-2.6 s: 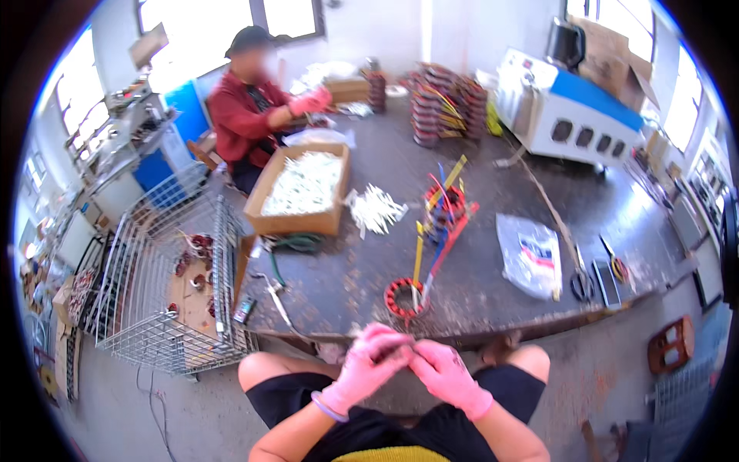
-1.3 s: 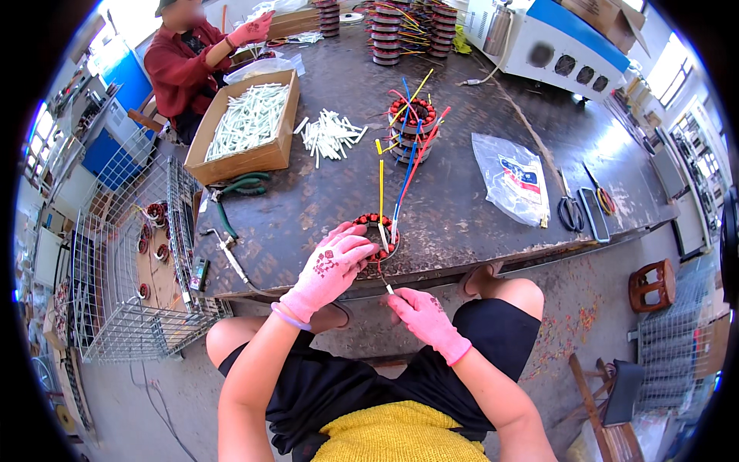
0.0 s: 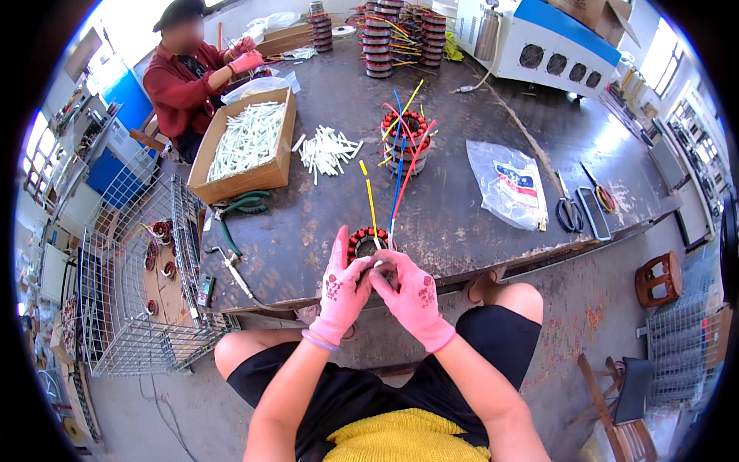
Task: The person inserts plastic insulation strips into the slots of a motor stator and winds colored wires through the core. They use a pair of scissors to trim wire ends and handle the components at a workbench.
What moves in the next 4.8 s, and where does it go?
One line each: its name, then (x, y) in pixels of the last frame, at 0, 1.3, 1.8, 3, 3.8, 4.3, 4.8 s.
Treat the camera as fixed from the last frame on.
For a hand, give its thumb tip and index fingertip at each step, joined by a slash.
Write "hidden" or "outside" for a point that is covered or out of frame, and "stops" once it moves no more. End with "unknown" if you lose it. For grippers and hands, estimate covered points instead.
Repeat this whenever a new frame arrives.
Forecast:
motor stator with red coils and colored lead wires: (369, 247) (366, 264) (356, 266) (363, 258) (368, 256) (372, 248) (368, 255)
left hand: (376, 272)/(370, 259) (369, 292)/(362, 274) (378, 298)/(354, 267) (370, 290)/(369, 273) (358, 289)/(365, 269) (358, 282)/(374, 265) (352, 278)/(356, 271)
right hand: (377, 280)/(383, 259) (369, 271)/(364, 265) (368, 275)/(371, 270) (388, 272)/(380, 268) (387, 279)/(381, 267) (383, 272)/(380, 261) (382, 280)/(375, 269)

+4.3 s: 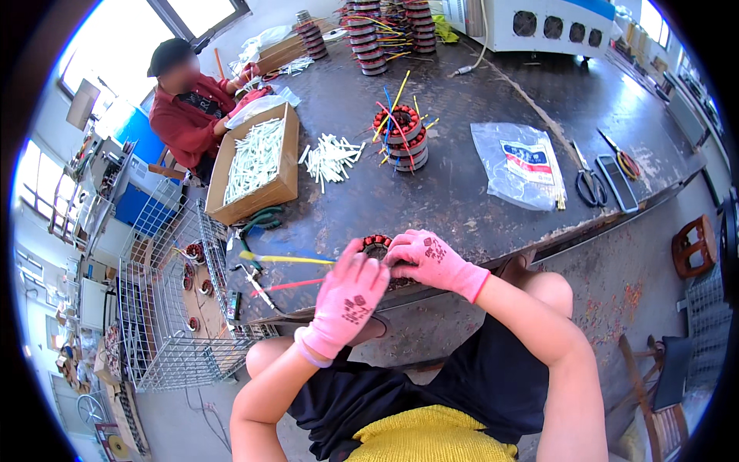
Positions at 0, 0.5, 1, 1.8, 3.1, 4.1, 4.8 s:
motor stator with red coils and colored lead wires: (376, 253) (374, 262) (380, 258) (363, 254) (377, 257) (388, 264) (392, 260)
left hand: (369, 288)/(383, 270) (364, 283)/(366, 276) (377, 282)/(378, 263) (380, 300)/(357, 267) (386, 331)/(379, 315) (388, 238)/(390, 233) (378, 233)/(389, 229)
right hand: (395, 275)/(391, 263) (394, 282)/(385, 273) (396, 282)/(390, 274) (451, 235)/(445, 224) (392, 274)/(387, 262) (392, 261)/(399, 252) (395, 264)/(401, 251)

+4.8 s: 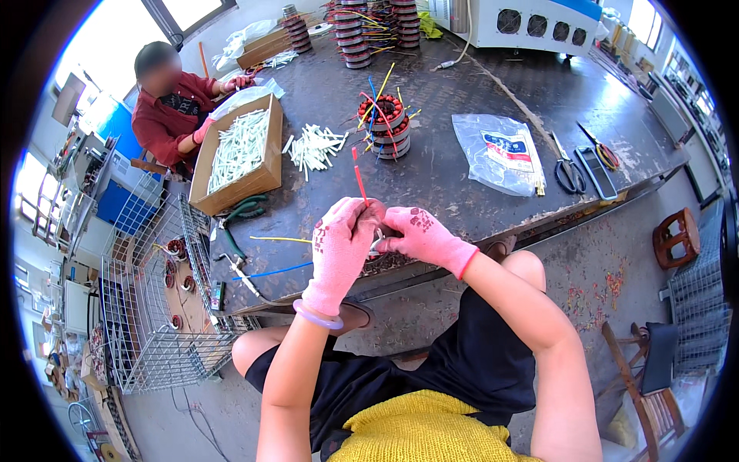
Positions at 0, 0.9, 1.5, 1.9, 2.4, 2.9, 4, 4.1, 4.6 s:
motor stator with red coils and colored lead wires: (376, 240) (366, 234) (365, 236) (366, 239) (367, 239) (368, 234) (362, 239) stops
left hand: (364, 212)/(374, 208) (376, 268)/(372, 242) (375, 266)/(375, 248) (377, 267)/(374, 248) (374, 265)/(367, 247) (379, 274)/(378, 255) (367, 326)/(366, 310) (345, 290)/(340, 276) (342, 239)/(340, 240)
right hand: (380, 245)/(385, 233) (389, 247)/(383, 235) (388, 249)/(380, 237) (388, 250)/(381, 240) (385, 250)/(382, 242) (383, 262)/(382, 246) (375, 257)/(371, 242) (375, 257)/(373, 243) (361, 257)/(371, 246)

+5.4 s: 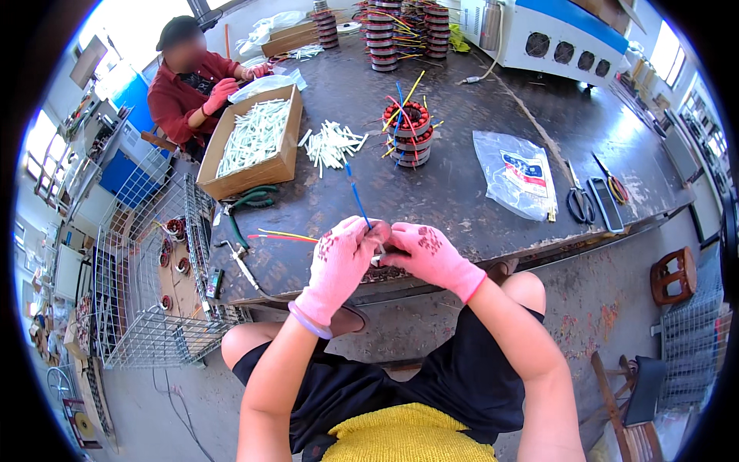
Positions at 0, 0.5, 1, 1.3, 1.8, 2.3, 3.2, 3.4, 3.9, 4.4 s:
motor stator with red coils and colored lead wires: (378, 248) (382, 251) (379, 250) (376, 242) (379, 236) (377, 241) (374, 240) (376, 246) (348, 258) (363, 261)
left hand: (378, 233)/(380, 232) (380, 228)/(384, 226) (381, 231)/(380, 233) (353, 233)/(358, 236) (370, 271)/(379, 251) (371, 270)/(370, 250) (368, 269)/(365, 248) (372, 281)/(362, 251) (289, 271)/(331, 237) (286, 265)/(343, 268)
right hand: (383, 262)/(385, 243) (379, 256)/(393, 245) (382, 258)/(391, 248) (385, 261)/(389, 244) (385, 263)/(384, 247) (384, 267)/(385, 254) (448, 259)/(446, 250) stops

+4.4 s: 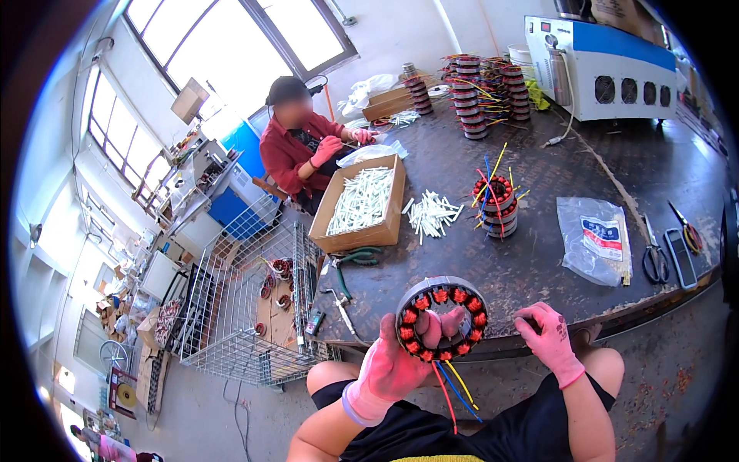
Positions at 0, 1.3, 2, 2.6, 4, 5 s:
motor stator with red coils and colored lead wires: (441, 320) (449, 304) (470, 314) stops
long white plastic cable tie: hidden hidden hidden (626, 291) (584, 348) (485, 369)
left hand: (379, 316)/(424, 324) (438, 318)/(439, 304) (465, 335)/(468, 322) (467, 333)/(469, 321) (466, 339)/(472, 321) (470, 342)/(479, 317)
right hand: (519, 324)/(518, 319) (565, 315)/(566, 307) (624, 285)/(629, 281) (633, 303)/(629, 313) (583, 380)/(578, 384) (491, 404)/(485, 410)

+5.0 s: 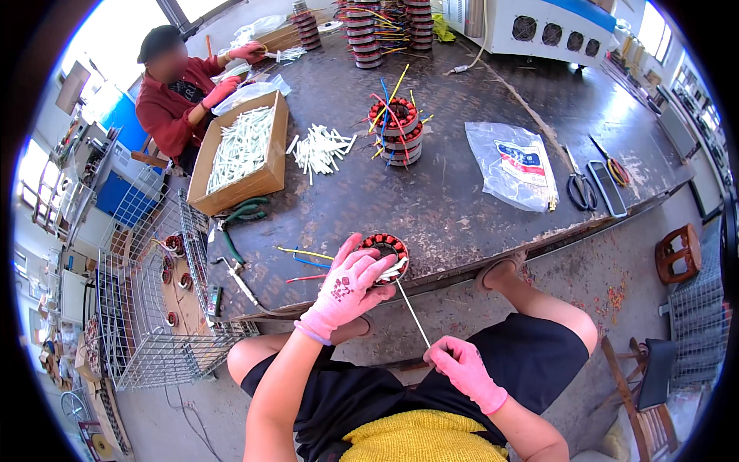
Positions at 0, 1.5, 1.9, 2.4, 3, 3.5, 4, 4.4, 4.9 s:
long white plastic cable tie: (413, 314) (399, 286) (403, 271) (402, 274) (402, 267) (396, 275) (405, 271) (404, 278) (400, 258)
left hand: (388, 287)/(394, 258) (376, 273)/(374, 234) (383, 273)/(392, 259) (388, 276)/(397, 260) (391, 275)/(397, 260) (396, 273)/(397, 260) (392, 270)/(391, 254) (391, 273)/(390, 259) (394, 278)/(395, 268)
right hand: (432, 352)/(426, 358) (414, 301)/(403, 287) (406, 277)/(399, 280) (398, 281)/(398, 292) (399, 270)/(407, 281) (399, 266)/(397, 258) (403, 266)/(396, 258) (400, 269)/(392, 260) (401, 254)/(402, 254)

